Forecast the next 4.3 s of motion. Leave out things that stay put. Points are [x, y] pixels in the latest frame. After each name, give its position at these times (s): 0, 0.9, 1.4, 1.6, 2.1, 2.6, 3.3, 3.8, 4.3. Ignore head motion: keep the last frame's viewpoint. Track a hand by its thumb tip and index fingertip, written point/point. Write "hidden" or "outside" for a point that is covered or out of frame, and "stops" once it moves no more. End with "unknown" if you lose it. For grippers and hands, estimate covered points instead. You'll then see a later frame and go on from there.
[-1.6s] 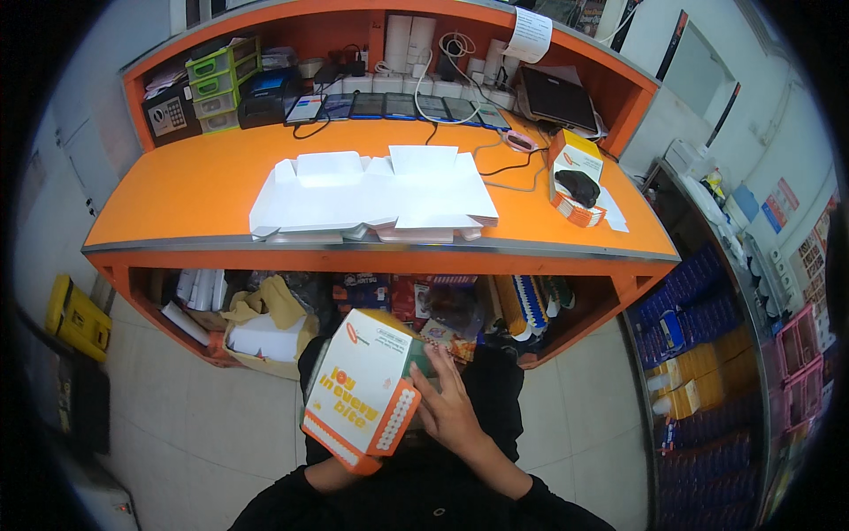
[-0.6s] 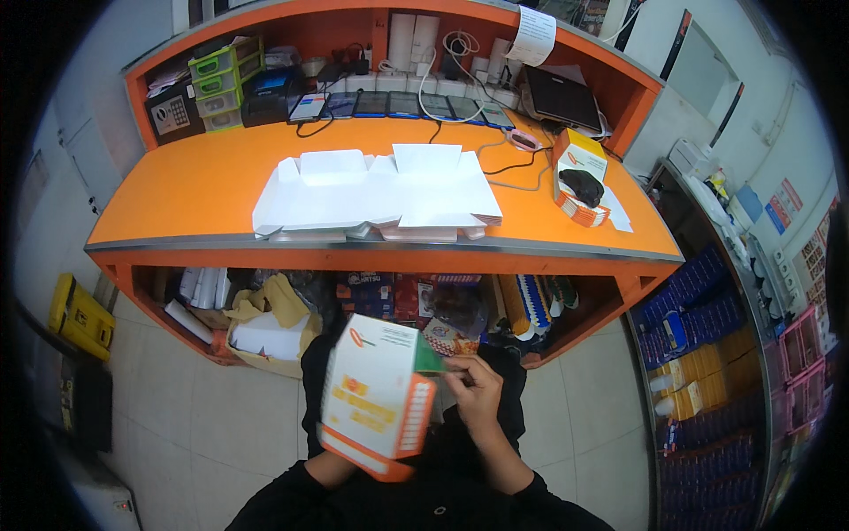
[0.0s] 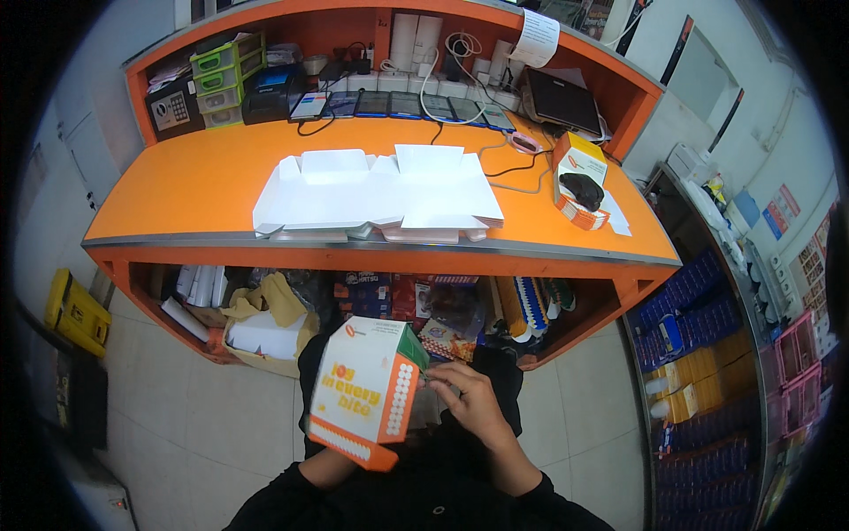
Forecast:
orange, yellow and white printed cardboard food box: [366, 389] [424, 361] [398, 378] [402, 382] [404, 373] [443, 371] [378, 390] [375, 390] [370, 377]
left hand: [414, 396]/[402, 363] [402, 368]/[407, 362] [424, 379]/[425, 369] [428, 382]/[427, 371] [411, 373]/[410, 359] [423, 426]/[428, 416] [420, 397]/[424, 392] [428, 390]/[432, 382] [420, 382]/[423, 373]
right hand: [432, 387]/[431, 375] [442, 390]/[425, 375] [434, 374]/[435, 367] [437, 373]/[437, 367] [424, 388]/[416, 368] [464, 388]/[462, 388] [436, 397]/[436, 391] [438, 388]/[438, 380] [435, 392]/[431, 378]

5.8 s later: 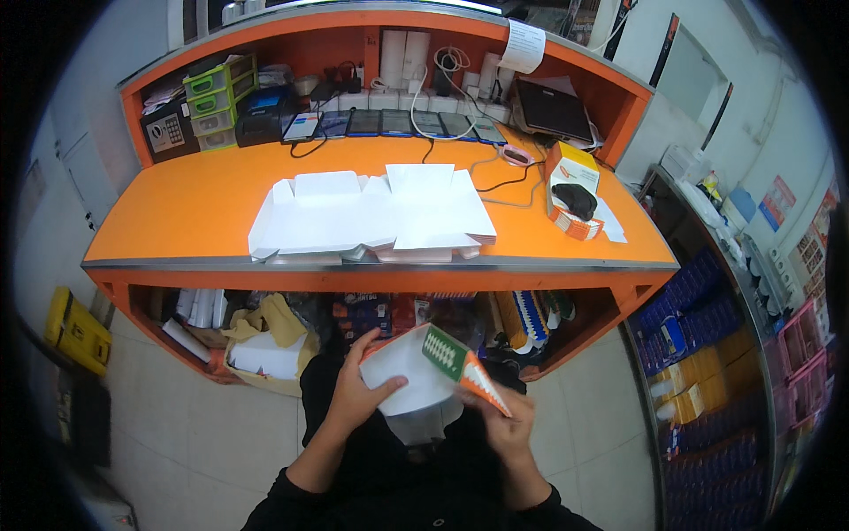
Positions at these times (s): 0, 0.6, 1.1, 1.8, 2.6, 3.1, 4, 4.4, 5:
orange, yellow and white printed cardboard food box: [427, 373] [210, 203] stops
orange, yellow and white printed cardboard food box: [373, 214] [373, 214] [373, 214] [382, 200] [410, 369] [415, 362] [411, 357] [429, 371] [416, 382]
left hand: [393, 373]/[372, 335] [153, 259]/[139, 230] [369, 246]/[366, 208] [441, 168]/[426, 174] [412, 382]/[414, 373] [436, 393]/[434, 383] [450, 406]/[457, 378] [456, 417]/[455, 391] [433, 385]/[437, 375]
right hand: [483, 402]/[480, 383] [449, 366]/[444, 354] [400, 396]/[394, 385] [435, 255]/[443, 236] [445, 406]/[432, 389] [449, 390]/[454, 381] [458, 386]/[465, 352] [474, 379]/[477, 354] [454, 386]/[461, 376]

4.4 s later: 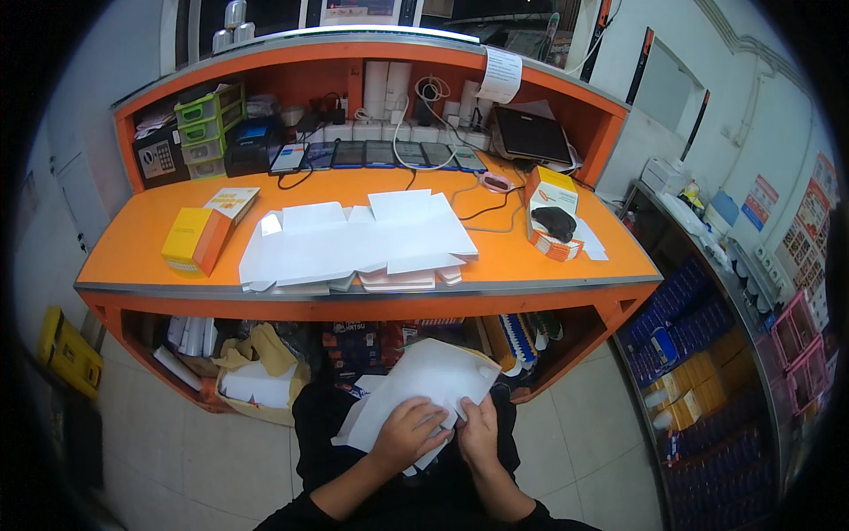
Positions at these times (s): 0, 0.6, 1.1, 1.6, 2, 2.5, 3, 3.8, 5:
orange, yellow and white printed cardboard food box: [418, 396] [406, 406] [403, 409] [391, 400] [389, 430] [379, 421] [356, 447] [370, 433] [349, 432]
left hand: [447, 439]/[445, 414] [422, 409]/[426, 399] [427, 419]/[428, 404] [395, 409]/[390, 392] [406, 470]/[423, 449] [381, 420]/[380, 409] [378, 455]/[372, 435] [392, 439]/[386, 421] [400, 427]/[395, 411]
right hand: [463, 401]/[464, 377] [443, 408]/[449, 399] [437, 415]/[438, 404] [447, 412]/[433, 397] [442, 437]/[431, 395] [418, 432]/[409, 411] [410, 425]/[411, 415] [410, 432]/[413, 398] [411, 443]/[407, 433]

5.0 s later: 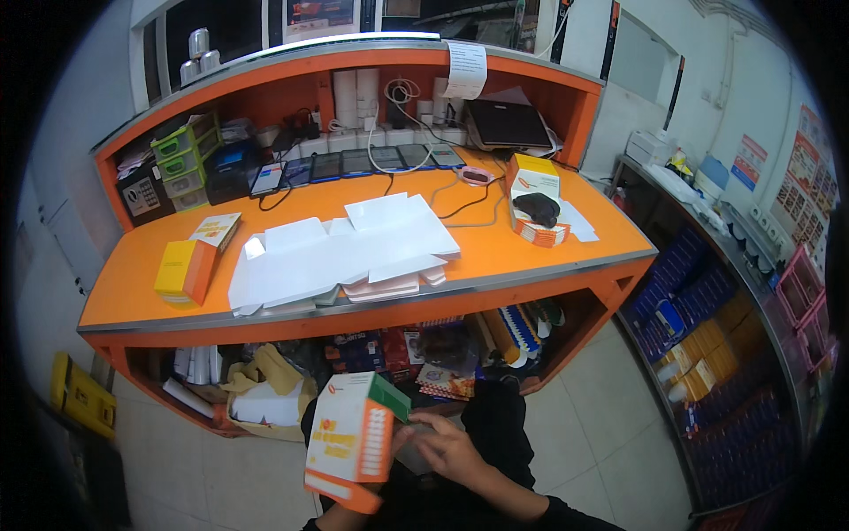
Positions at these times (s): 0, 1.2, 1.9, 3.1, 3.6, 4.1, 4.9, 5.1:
orange, yellow and white printed cardboard food box: [353, 438] [423, 427] [385, 424] [392, 430] [389, 432] [359, 445] [349, 425] [351, 438]
left hand: [405, 428]/[400, 413] [404, 419]/[398, 410] [419, 426]/[416, 417] [438, 470]/[438, 458] [428, 465]/[424, 466] [405, 446]/[408, 445] [402, 439]/[405, 435] [401, 436]/[403, 431]
right hand: [418, 443]/[413, 434] [433, 415]/[441, 413] [426, 417]/[423, 410] [425, 429]/[423, 423] [425, 441]/[430, 442] [422, 449]/[419, 443] [417, 441]/[414, 432] [415, 440]/[410, 432]

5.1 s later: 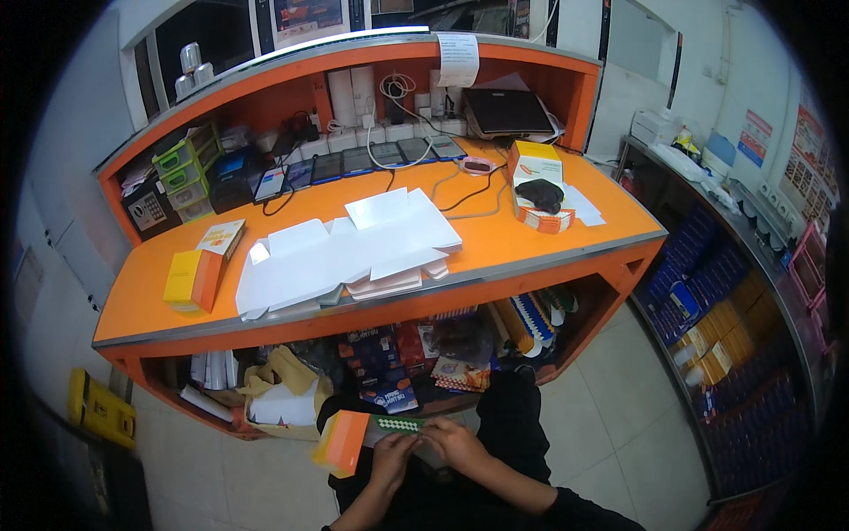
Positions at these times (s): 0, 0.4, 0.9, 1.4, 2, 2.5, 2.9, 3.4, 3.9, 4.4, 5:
orange, yellow and white printed cardboard food box: [362, 439] [418, 406] [431, 437] [420, 421] [376, 375] [178, 263] [204, 250] stops
orange, yellow and white printed cardboard food box: [346, 252] [346, 252] [346, 252] [346, 252] [346, 252] [346, 252] [346, 252] [345, 247] [306, 216] [399, 338] [429, 372]
left hand: [414, 435]/[416, 430] [397, 412]/[404, 405] [414, 415]/[412, 406] [401, 420]/[368, 376] [295, 401]/[295, 379] [165, 314]/[142, 293] [195, 298]/[163, 275] [219, 310]/[183, 285] [419, 299]/[401, 261] [368, 344]/[366, 331] [388, 393]/[385, 385]
right hand: [427, 439]/[423, 431] [438, 423]/[447, 388] [455, 402]/[453, 371] [465, 399]/[457, 390] [464, 389]/[427, 400] [416, 420]/[405, 415] [390, 273]/[392, 246] [377, 267]/[387, 263] [406, 213]/[394, 206] [483, 353]/[484, 303] [443, 407]/[428, 394]

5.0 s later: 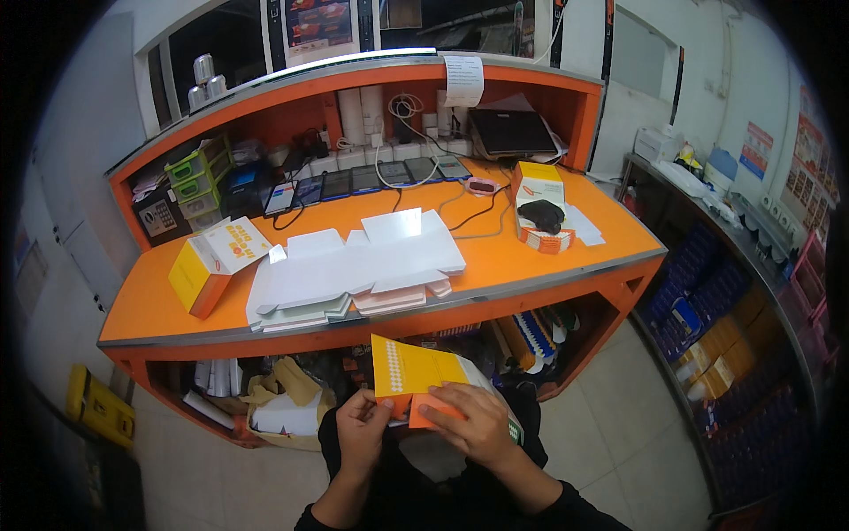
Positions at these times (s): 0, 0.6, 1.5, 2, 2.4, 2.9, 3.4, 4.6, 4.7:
orange, yellow and white printed cardboard food box: [431, 385] [410, 387] [451, 338] [456, 358] [427, 351] [404, 364] [446, 411] [372, 420] [370, 426]
left hand: [391, 404]/[389, 396] [431, 412]/[431, 405] [479, 360]/[472, 350] [493, 394]/[492, 365] [479, 371]/[477, 354] [472, 377]/[447, 349] [484, 410]/[503, 378] [411, 420]/[408, 409] [407, 421]/[405, 412]
right hand: [444, 419]/[429, 405] [445, 411]/[445, 401] [491, 374]/[493, 346] [498, 355]/[488, 337] [496, 366]/[501, 352] [482, 376]/[477, 361] [553, 392]/[489, 328] [431, 392]/[434, 380] [427, 396]/[430, 387]

